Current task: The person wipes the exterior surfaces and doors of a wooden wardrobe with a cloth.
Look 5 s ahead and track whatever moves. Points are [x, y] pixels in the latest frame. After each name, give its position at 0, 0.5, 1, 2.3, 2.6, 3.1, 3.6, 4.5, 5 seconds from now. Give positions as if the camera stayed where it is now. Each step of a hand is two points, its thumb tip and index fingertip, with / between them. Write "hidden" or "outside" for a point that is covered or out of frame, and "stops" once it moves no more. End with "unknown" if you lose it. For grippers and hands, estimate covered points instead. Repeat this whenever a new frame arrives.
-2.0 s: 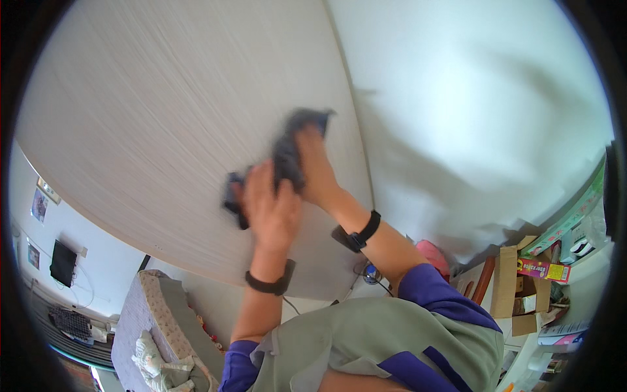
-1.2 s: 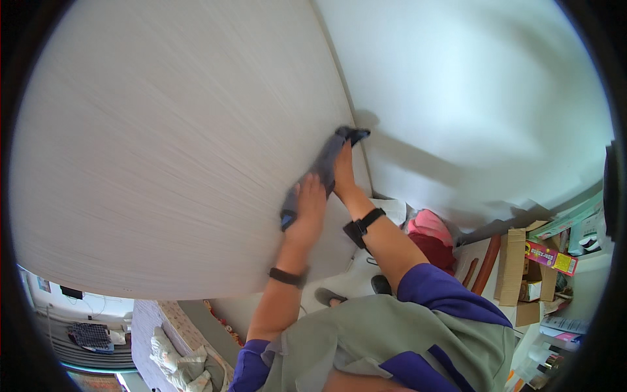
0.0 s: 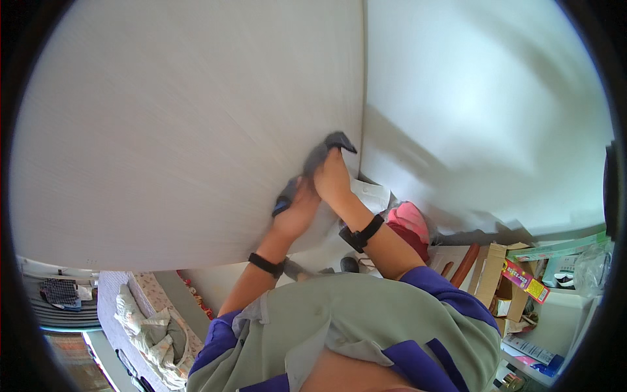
blue-grey cleaning cloth: [315, 161] [265, 156] [270, 205] [234, 230] [260, 241] [215, 220] [260, 239] [243, 234] [234, 226]
left hand: [304, 200]/[313, 184] [266, 213]/[264, 210] [274, 236]/[274, 232] [212, 225]/[182, 231] [248, 232]/[224, 227] [193, 240]/[163, 218] [252, 234]/[216, 228] [237, 223]/[200, 215] [229, 221]/[200, 207]
right hand: [318, 163]/[329, 150] [258, 177]/[255, 149] [271, 212]/[259, 197] [229, 231]/[218, 207] [266, 241]/[256, 235] [218, 239]/[199, 220] [266, 229]/[255, 225] [261, 243]/[247, 237] [262, 246]/[242, 237]

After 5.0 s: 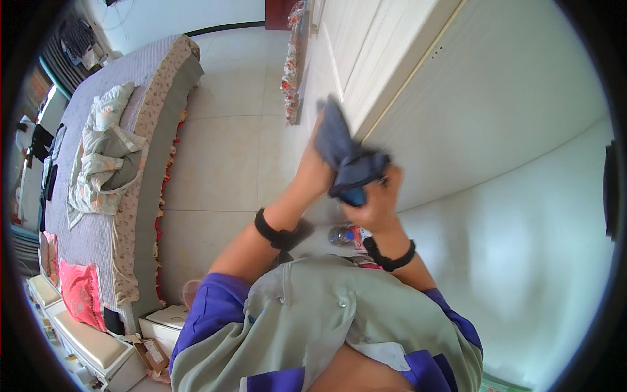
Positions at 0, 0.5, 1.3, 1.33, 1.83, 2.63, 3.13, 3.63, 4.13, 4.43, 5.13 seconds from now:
blue-grey cleaning cloth: [348, 157] [329, 165] [341, 83] [340, 82] [325, 141] [309, 149] [400, 132] [402, 114] [394, 168] [392, 187] [453, 172]
left hand: [344, 149]/[330, 113] [358, 161]/[332, 112] [363, 80]/[351, 51] [361, 80]/[351, 52] [350, 148]/[349, 122] [336, 172]/[350, 155] [357, 142]/[340, 102] [361, 117]/[363, 83] [369, 180]/[380, 162] [365, 198]/[377, 186] [423, 175]/[443, 167]
right hand: [350, 193]/[354, 172] [335, 195]/[331, 181] [325, 120]/[323, 96] [326, 119]/[324, 96] [319, 165]/[316, 142] [306, 185]/[296, 168] [424, 152]/[443, 137] [405, 123]/[445, 100] [377, 167]/[400, 155] [380, 185]/[395, 178] [438, 160]/[464, 163]

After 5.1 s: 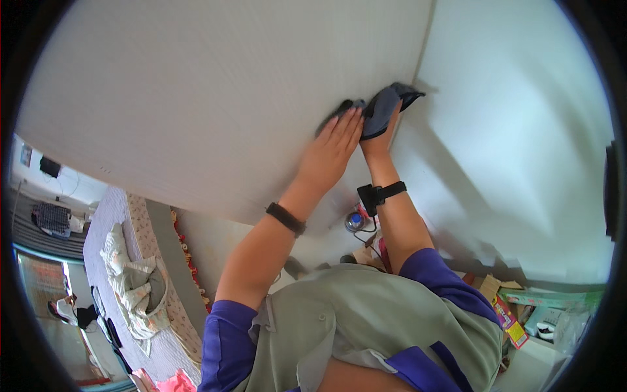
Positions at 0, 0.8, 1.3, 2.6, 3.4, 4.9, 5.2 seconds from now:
blue-grey cleaning cloth: [377, 111] [312, 126] [332, 181] [290, 176] [327, 198] outside outside
left hand: [344, 142]/[357, 118] [283, 147]/[286, 120] [310, 207]/[315, 194] [274, 193]/[273, 176] [311, 211]/[320, 193] [157, 50]/outside outside
right hand: [359, 110]/[384, 91] [304, 134]/[328, 96] [327, 182]/[342, 162] [287, 185]/[292, 158] [318, 206]/[323, 195] [209, 13]/outside outside

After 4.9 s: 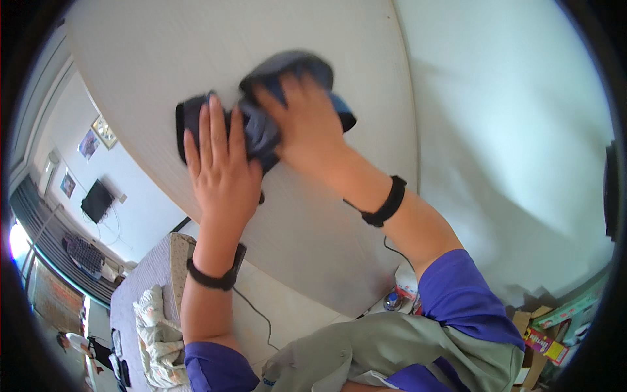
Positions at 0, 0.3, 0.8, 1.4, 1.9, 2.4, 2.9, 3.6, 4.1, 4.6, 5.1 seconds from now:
blue-grey cleaning cloth: [261, 118] [335, 86] [301, 126] [337, 33] [324, 31] [179, 54] [196, 26] [349, 80] [277, 163] [306, 251] [310, 265]
left hand: [243, 156]/[232, 110] [318, 125]/[315, 85] [298, 176]/[289, 144] [327, 66]/[317, 20] [308, 65]/[298, 14] [174, 78]/[145, 31] [189, 53]/[158, 12] [336, 115]/[331, 70] [281, 202]/[250, 169] [301, 264]/[280, 252] [317, 276]/[286, 248]
right hand: [272, 134]/[257, 86] [343, 96]/[354, 54] [323, 151]/[310, 104] [349, 50]/[354, 9] [335, 52]/[358, 10] [222, 78]/[208, 32] [235, 44]/[216, 14] [364, 92]/[370, 46] [286, 173]/[279, 137] [303, 262]/[294, 243] [305, 278]/[302, 265]

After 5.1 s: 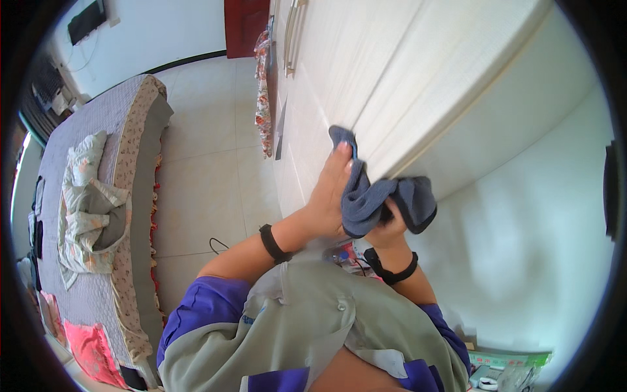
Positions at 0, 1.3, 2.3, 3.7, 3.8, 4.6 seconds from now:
blue-grey cleaning cloth: [372, 196] [322, 188] [315, 197] [308, 172] [309, 172] [325, 184]
left hand: [365, 210]/[363, 164] [320, 226]/[330, 215] [322, 209]/[324, 201] [303, 167]/[312, 165] [302, 167]/[313, 166] [334, 202]/[336, 180]
right hand: [351, 207]/[363, 191] [313, 205]/[316, 205] [313, 221]/[311, 209] [303, 184]/[304, 178] [303, 184]/[303, 177] [317, 222]/[314, 199]

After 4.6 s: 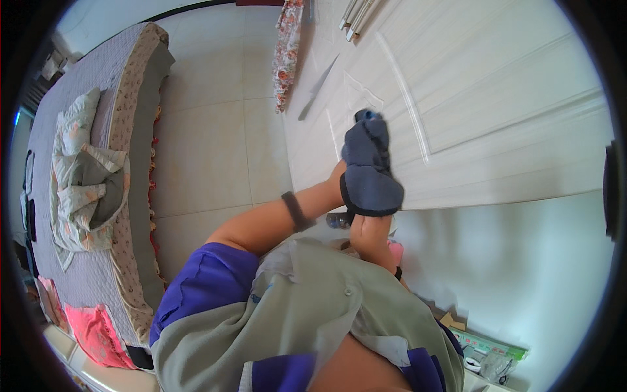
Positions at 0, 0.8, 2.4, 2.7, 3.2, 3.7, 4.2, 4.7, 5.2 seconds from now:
blue-grey cleaning cloth: [369, 167] [401, 204] [383, 190] [425, 169] [381, 189] [414, 166] [382, 188] [420, 170] [364, 190]
left hand: [371, 183]/[376, 161] [372, 210]/[386, 187] [371, 199]/[373, 174] [410, 180]/[415, 150] [363, 198]/[362, 173] [397, 180]/[400, 148] [372, 197]/[367, 173] [410, 179]/[414, 151] [355, 202]/[352, 181]
right hand: [361, 207]/[363, 184] [406, 217]/[412, 206] [377, 201]/[378, 189] [425, 177]/[430, 166] [383, 201]/[382, 189] [400, 178]/[410, 165] [373, 201]/[377, 186] [405, 176]/[415, 156] [363, 201]/[364, 189]

